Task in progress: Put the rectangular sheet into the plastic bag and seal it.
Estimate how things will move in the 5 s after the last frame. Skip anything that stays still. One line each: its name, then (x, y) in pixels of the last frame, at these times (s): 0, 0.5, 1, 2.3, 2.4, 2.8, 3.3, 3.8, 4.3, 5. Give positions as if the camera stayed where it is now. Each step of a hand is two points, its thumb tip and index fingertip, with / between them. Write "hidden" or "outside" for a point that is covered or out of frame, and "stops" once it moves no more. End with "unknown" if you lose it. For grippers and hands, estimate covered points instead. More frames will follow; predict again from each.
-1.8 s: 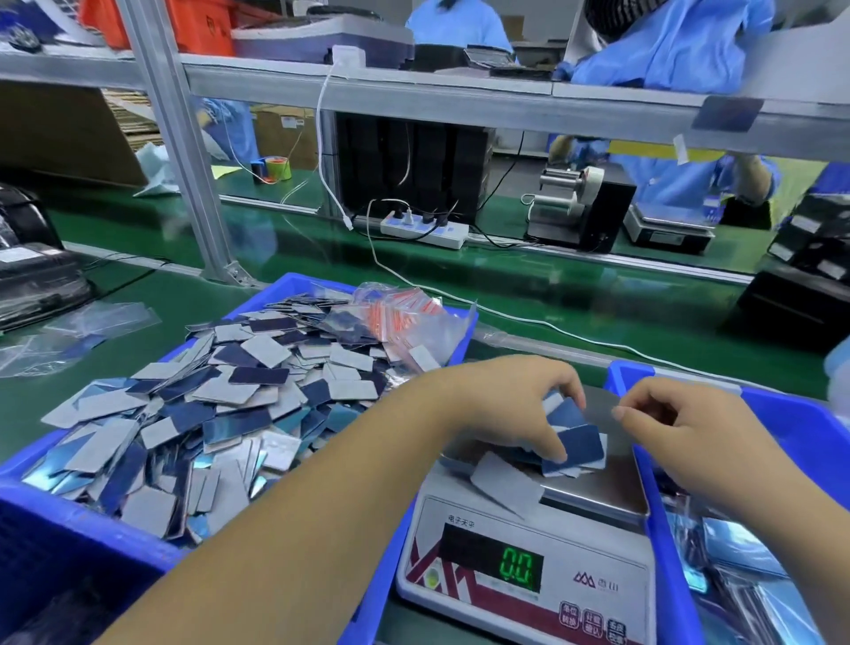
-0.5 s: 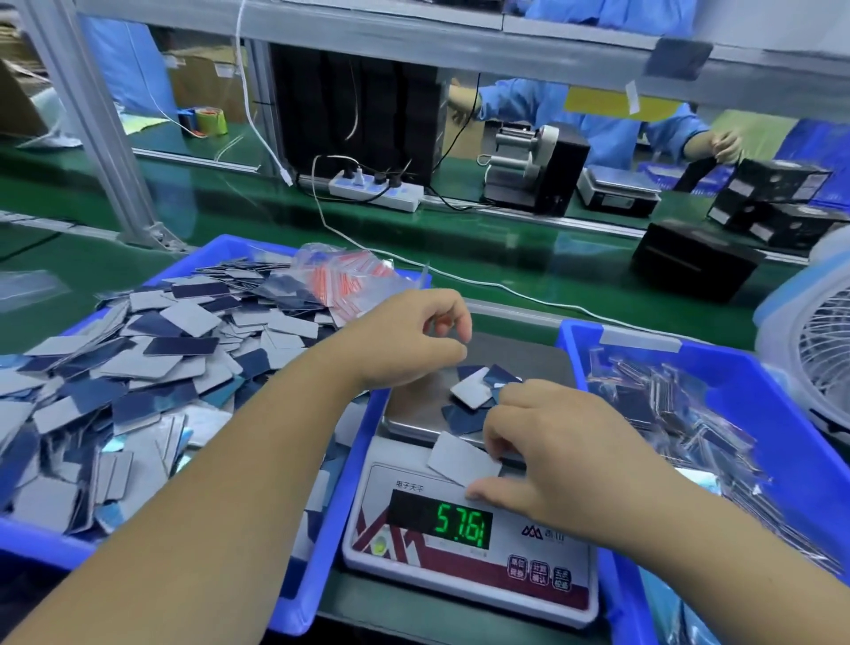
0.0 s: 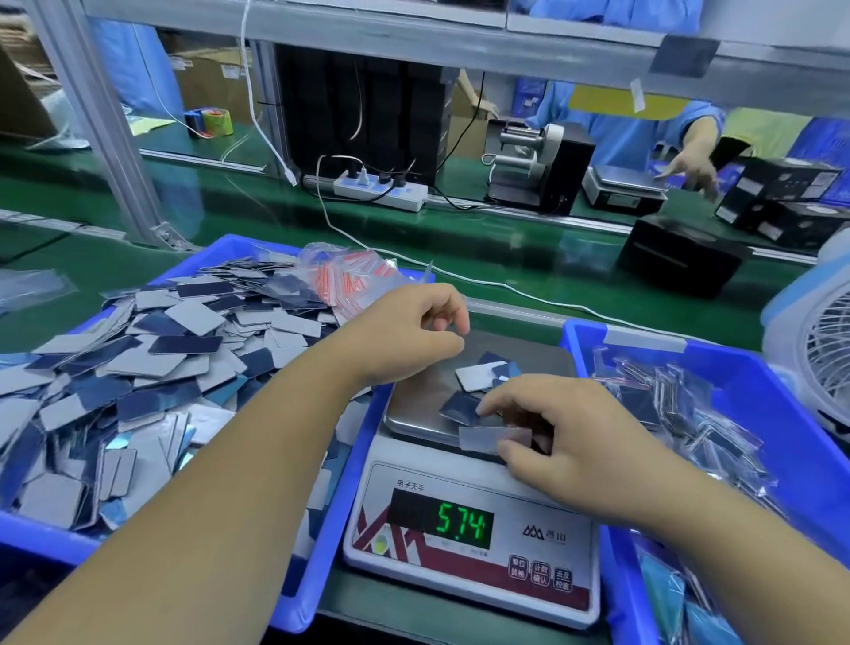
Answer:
single grey rectangular sheet: (494, 439) (522, 375) (517, 381) (517, 381) (517, 381) (517, 381) (517, 381) (517, 381) (517, 381) hidden
left hand: (454, 341)/(464, 336) (483, 323)/(480, 342) (389, 293)/(401, 301) (355, 430)/(337, 404) (352, 444)/(336, 404) (341, 438)/(320, 417) (349, 395)/(353, 362) (359, 313)/(368, 316) (495, 301)/(513, 285) (453, 309)/(471, 315)
right hand: (503, 445)/(478, 425) (526, 381)/(511, 371) (550, 364)/(546, 359) (536, 377)/(533, 385) (537, 376)/(533, 386) (532, 384)/(529, 393) (531, 386)/(524, 394) (535, 383)/(532, 392) (573, 353)/(565, 367) (566, 363)/(560, 377)

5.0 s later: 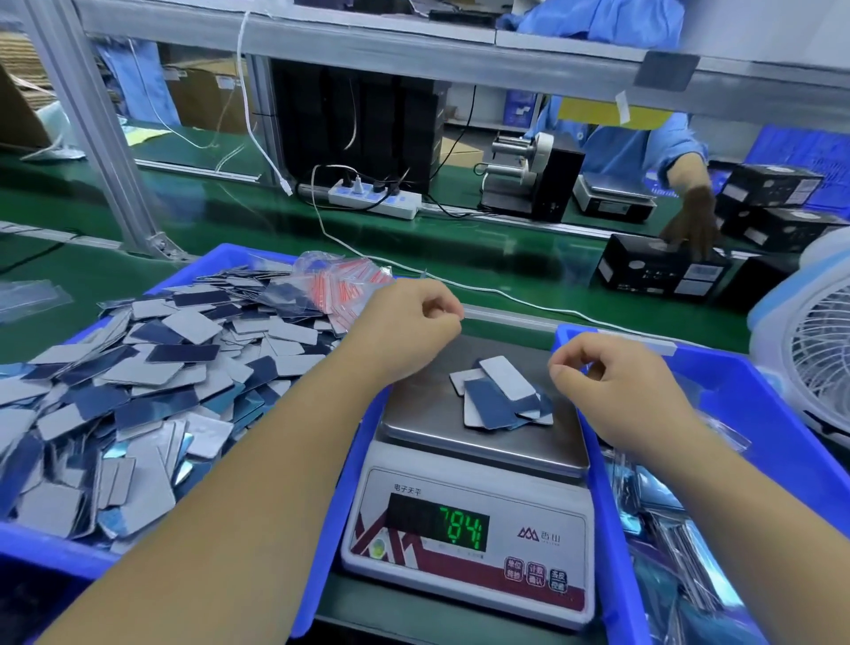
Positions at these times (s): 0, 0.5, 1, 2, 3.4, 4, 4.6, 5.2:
stack of blue and grey rectangular sheets: (501, 396) (501, 396) (506, 395) (505, 383) (534, 369) (548, 358) (539, 366) (542, 364)
left hand: (447, 316)/(464, 321) (478, 370)/(503, 328) (514, 408)/(529, 339) (500, 419)/(478, 362) (502, 383)/(546, 338) (526, 374)/(579, 310) (515, 349)/(541, 344) (561, 374)/(573, 357)
right hand: (558, 367)/(552, 381) (522, 368)/(531, 383) (517, 380)/(522, 381) (497, 403)/(527, 384) (508, 395)/(538, 347) (517, 384)/(528, 327) (534, 387)/(532, 341) (536, 387)/(534, 337)

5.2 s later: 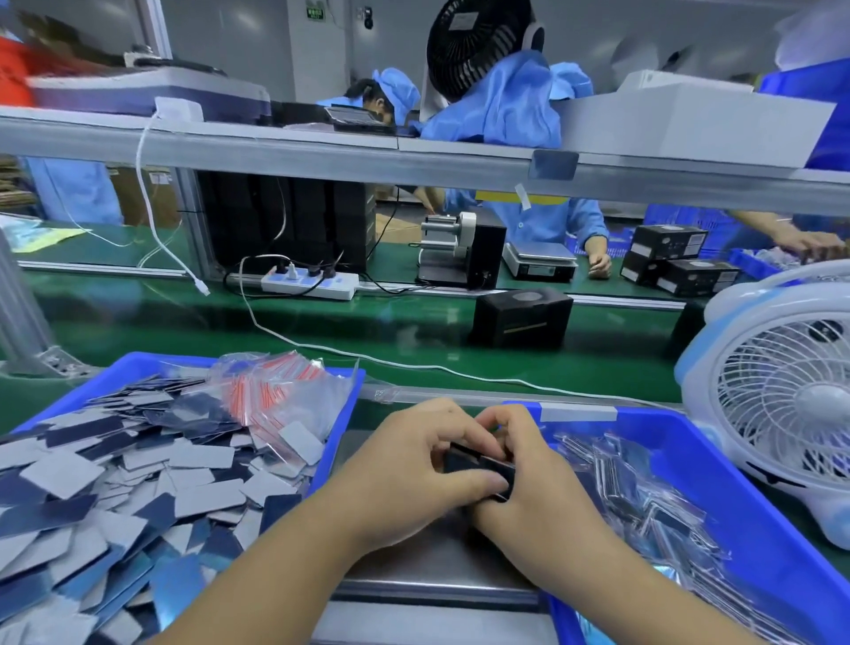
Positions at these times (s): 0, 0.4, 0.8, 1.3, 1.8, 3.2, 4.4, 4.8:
stack of blue and grey rectangular sheets: (478, 469) (477, 469) (475, 462) (474, 462) (480, 451) (479, 465) (481, 458) (486, 459)
left hand: (500, 479)/(508, 458) (475, 444)/(475, 434) (453, 424)/(450, 427) (402, 400)/(394, 400) (452, 468)/(427, 454) (492, 444)/(485, 411) (436, 424)/(447, 435) (389, 403)/(406, 399)
right hand: (477, 494)/(466, 438) (465, 484)/(461, 462) (470, 475)/(458, 452) (478, 470)/(474, 457) (479, 459)/(482, 445) (470, 486)/(452, 432) (475, 466)/(462, 436) (480, 469)/(470, 455)

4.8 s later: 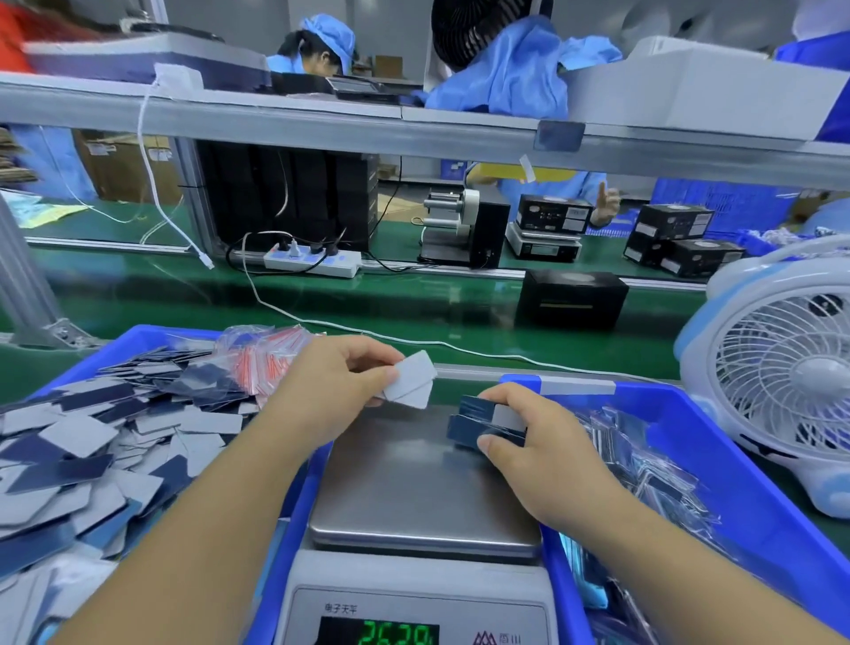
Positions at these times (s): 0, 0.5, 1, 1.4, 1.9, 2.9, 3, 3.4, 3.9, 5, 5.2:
stack of blue and grey rectangular sheets: (486, 424) (474, 434) (482, 433) (469, 431) (484, 418) (476, 430) (474, 431) (482, 439) (470, 434) (484, 428) (477, 448)
left hand: (393, 372)/(409, 367) (437, 411)/(471, 401) (454, 419)/(478, 399) (444, 404)/(449, 403) (433, 407)/(425, 396) (465, 448)/(477, 412) (470, 445)/(480, 419) (481, 444)/(481, 430) (459, 445)/(460, 402) (461, 446)/(507, 363) (426, 406)/(455, 360)
right hand: (480, 434)/(470, 420) (468, 444)/(450, 394) (465, 451)/(451, 390) (460, 439)/(449, 396) (482, 430)/(477, 406) (484, 450)/(460, 414) (477, 452)/(459, 408) (492, 405)/(489, 398) (501, 414)/(488, 421) (472, 445)/(463, 419) (466, 460)/(460, 439)

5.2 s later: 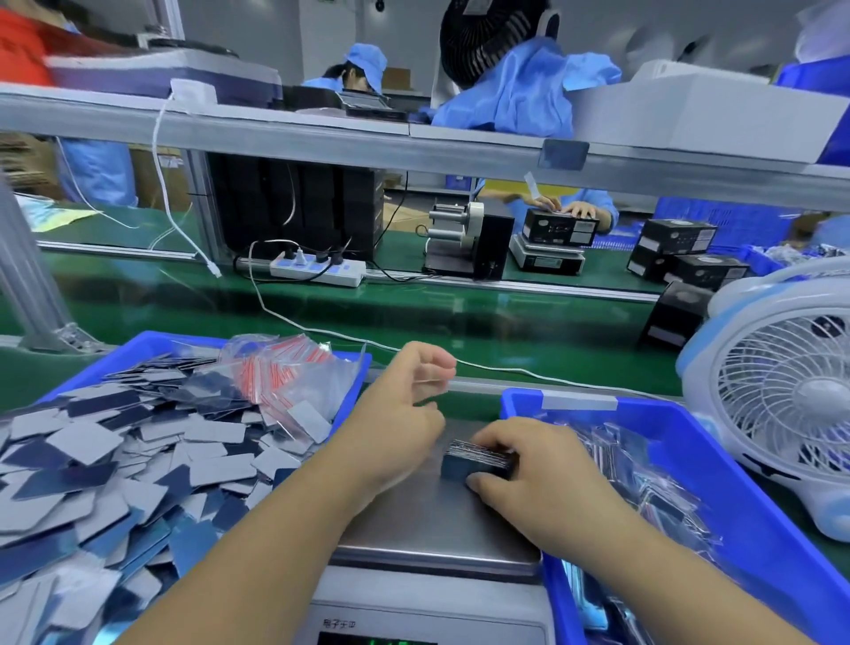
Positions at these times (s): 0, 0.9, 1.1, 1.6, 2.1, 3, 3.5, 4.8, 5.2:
stack of blue and grey rectangular sheets: (478, 463) (469, 431) (466, 466) (481, 445) (493, 430) (464, 473) (471, 476) stops
left hand: (428, 420)/(457, 375) (497, 422)/(501, 405) (496, 460)/(515, 434) (504, 439)/(508, 402) (509, 427)/(509, 387) (460, 480)/(465, 461) (428, 402)/(413, 417) (271, 370)/(293, 366) (273, 366)/(297, 343)
right hand: (467, 475)/(461, 453) (458, 478)/(470, 385) (450, 520)/(439, 411) (479, 481)/(459, 395) (485, 465)/(476, 391) (468, 482)/(458, 427) (476, 502)/(460, 478) (474, 498)/(457, 481) (478, 498)/(459, 487)

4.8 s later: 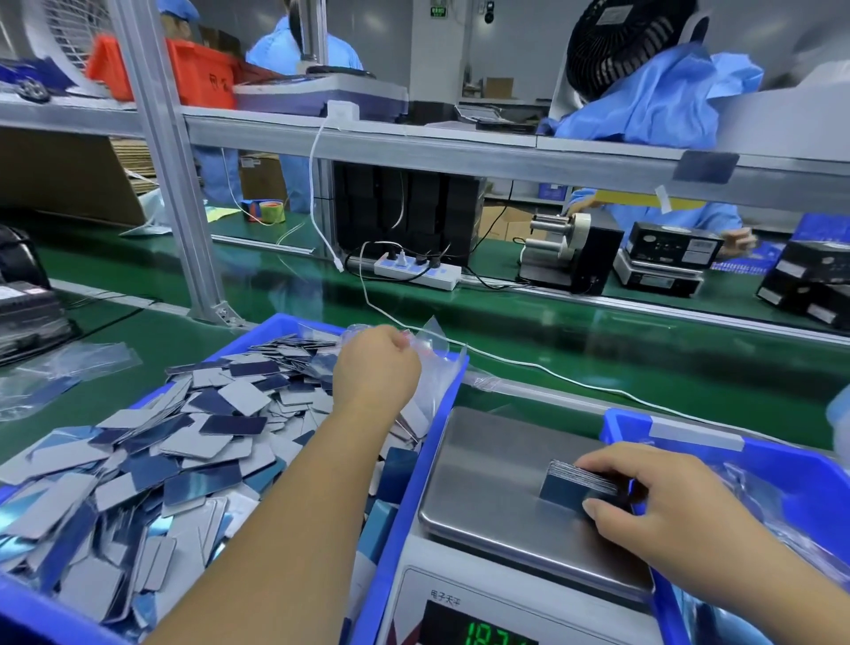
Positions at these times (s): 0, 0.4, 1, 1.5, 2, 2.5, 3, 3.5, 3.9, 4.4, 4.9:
stack of blue and grey rectangular sheets: (582, 489) (582, 491) (573, 468) (619, 415) (621, 416) (617, 419) (583, 483) (594, 447) (619, 423) (617, 428) (606, 435)
small clear zip plastic bag: (428, 362) (428, 364) (469, 337) (600, 399) (588, 399) (545, 383) (534, 377) (530, 370) (547, 379) (554, 373) (557, 365)
left hand: (389, 358)/(409, 357) (390, 355)/(412, 338) (448, 334)/(452, 331) (578, 394)/(575, 389) (620, 461)/(605, 462) (562, 418)/(557, 432) (554, 406)/(566, 409) (567, 367)/(545, 385) (580, 373)/(579, 398) (596, 408)/(595, 409) (599, 415)/(605, 405)
right hand: (582, 511)/(569, 490) (586, 512)/(571, 496) (574, 492)/(562, 470) (614, 432)/(605, 404) (613, 441)/(617, 404) (611, 441)/(614, 412) (583, 493)/(567, 467) (592, 469)/(583, 447) (616, 448)/(610, 410) (605, 443)/(603, 413) (595, 447)/(590, 426)

